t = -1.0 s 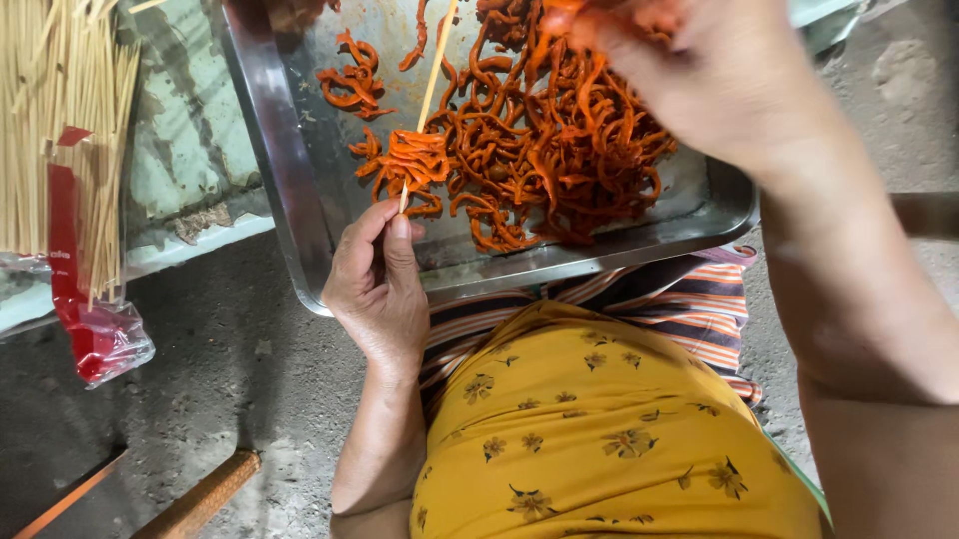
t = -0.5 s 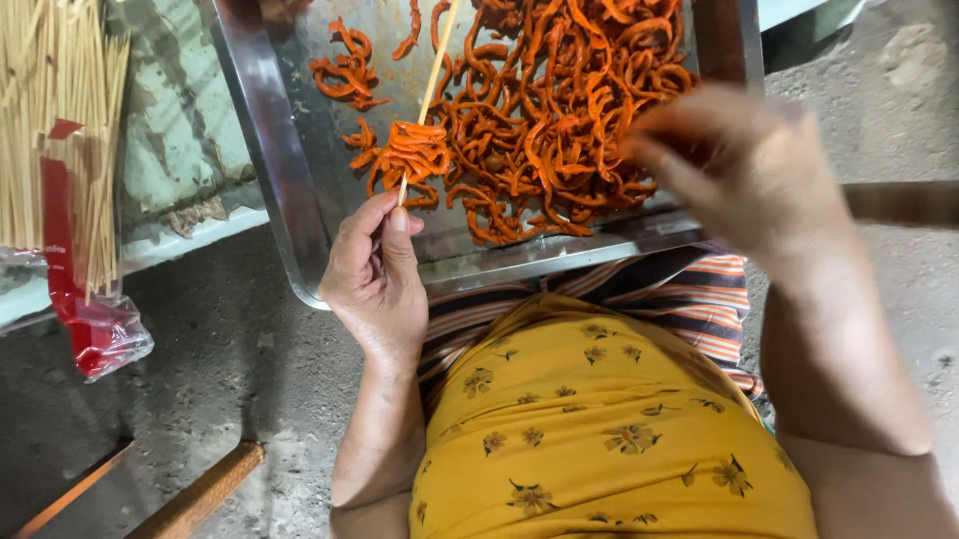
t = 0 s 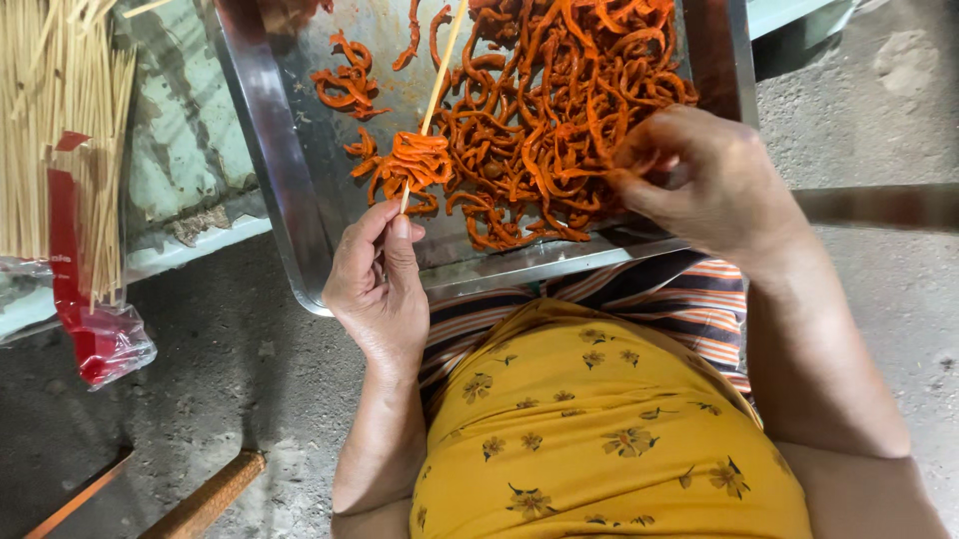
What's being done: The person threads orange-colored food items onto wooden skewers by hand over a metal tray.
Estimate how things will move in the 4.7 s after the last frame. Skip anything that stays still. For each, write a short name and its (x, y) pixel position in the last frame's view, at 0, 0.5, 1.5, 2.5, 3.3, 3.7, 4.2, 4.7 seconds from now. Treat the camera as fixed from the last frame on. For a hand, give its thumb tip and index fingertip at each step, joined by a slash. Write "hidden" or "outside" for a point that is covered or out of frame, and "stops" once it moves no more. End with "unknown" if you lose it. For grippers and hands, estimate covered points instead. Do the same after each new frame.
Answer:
wooden skewer with bunched orange food: (429, 114) (517, 132) (597, 185) (583, 171) (585, 176) (584, 184) (545, 151) (594, 171)
long orange food strand: (611, 171) (697, 101) (692, 124) (672, 112) (670, 122) (660, 132) (620, 117) (682, 125)
left hand: (404, 222)/(394, 203) (440, 238)/(433, 218) (498, 270)/(494, 243) (488, 261)/(485, 236) (484, 262)/(482, 241) (490, 271)/(488, 252) (459, 251)/(452, 228) (493, 254)/(488, 232)
right hand: (614, 170)/(629, 159) (724, 121)/(734, 105) (730, 101)/(714, 83) (688, 118)/(694, 83) (700, 116)/(702, 102) (690, 125)/(690, 113) (670, 145)/(676, 127) (742, 102)/(734, 97)

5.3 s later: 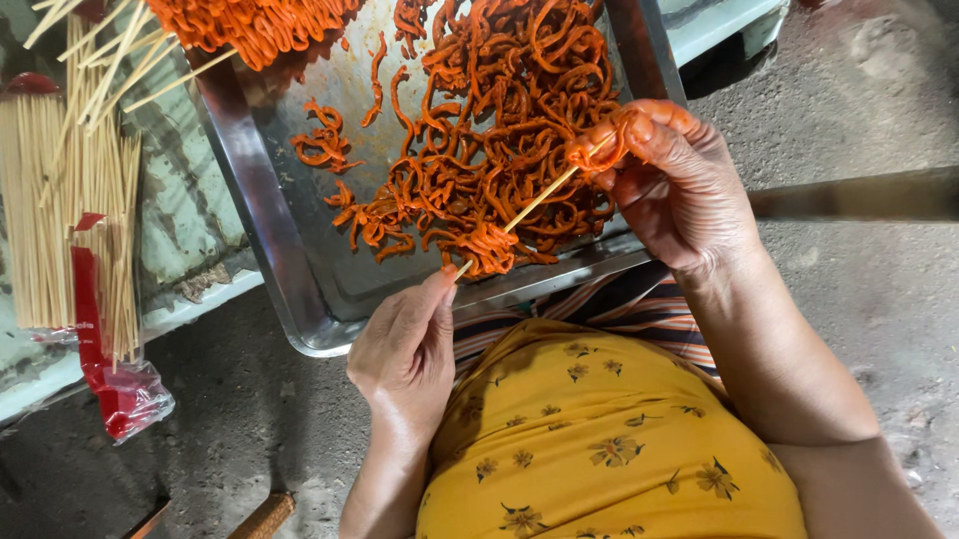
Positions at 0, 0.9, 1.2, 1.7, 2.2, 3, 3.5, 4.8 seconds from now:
wooden skewer with bunched orange food: (530, 207) (528, 205) (526, 202) (520, 208) (479, 178) (523, 207) stops
long orange food strand: (607, 145) (596, 153) (594, 150) (576, 151) (536, 137) (582, 157) (582, 155) (576, 150)
left hand: (452, 285)/(443, 266) (448, 285)/(440, 266) (448, 285)/(439, 266) (446, 298)/(441, 278) (406, 283)/(399, 265) (445, 287)/(437, 269) stops
right hand: (646, 128)/(633, 116) (632, 125)/(633, 116) (635, 134)/(635, 109) (607, 167)/(602, 135) (595, 172)/(595, 142) (637, 118)/(631, 111) (635, 126)/(627, 109) (618, 127)/(626, 116)

